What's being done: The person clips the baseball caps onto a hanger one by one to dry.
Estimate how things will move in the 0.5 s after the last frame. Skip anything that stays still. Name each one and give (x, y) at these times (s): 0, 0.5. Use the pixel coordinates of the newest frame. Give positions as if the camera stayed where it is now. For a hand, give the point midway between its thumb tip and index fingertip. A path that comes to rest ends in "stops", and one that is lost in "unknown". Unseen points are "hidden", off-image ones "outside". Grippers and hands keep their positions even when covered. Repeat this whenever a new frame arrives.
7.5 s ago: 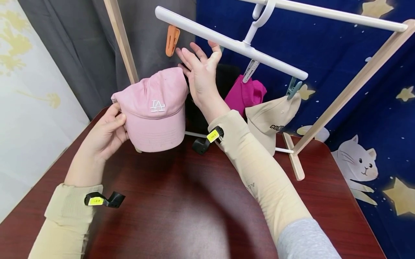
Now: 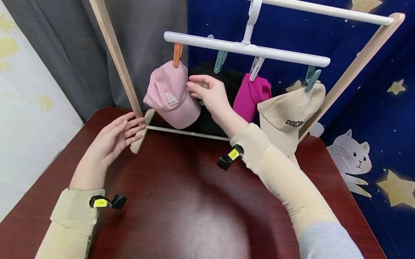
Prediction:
right hand: (185, 81) (205, 100)

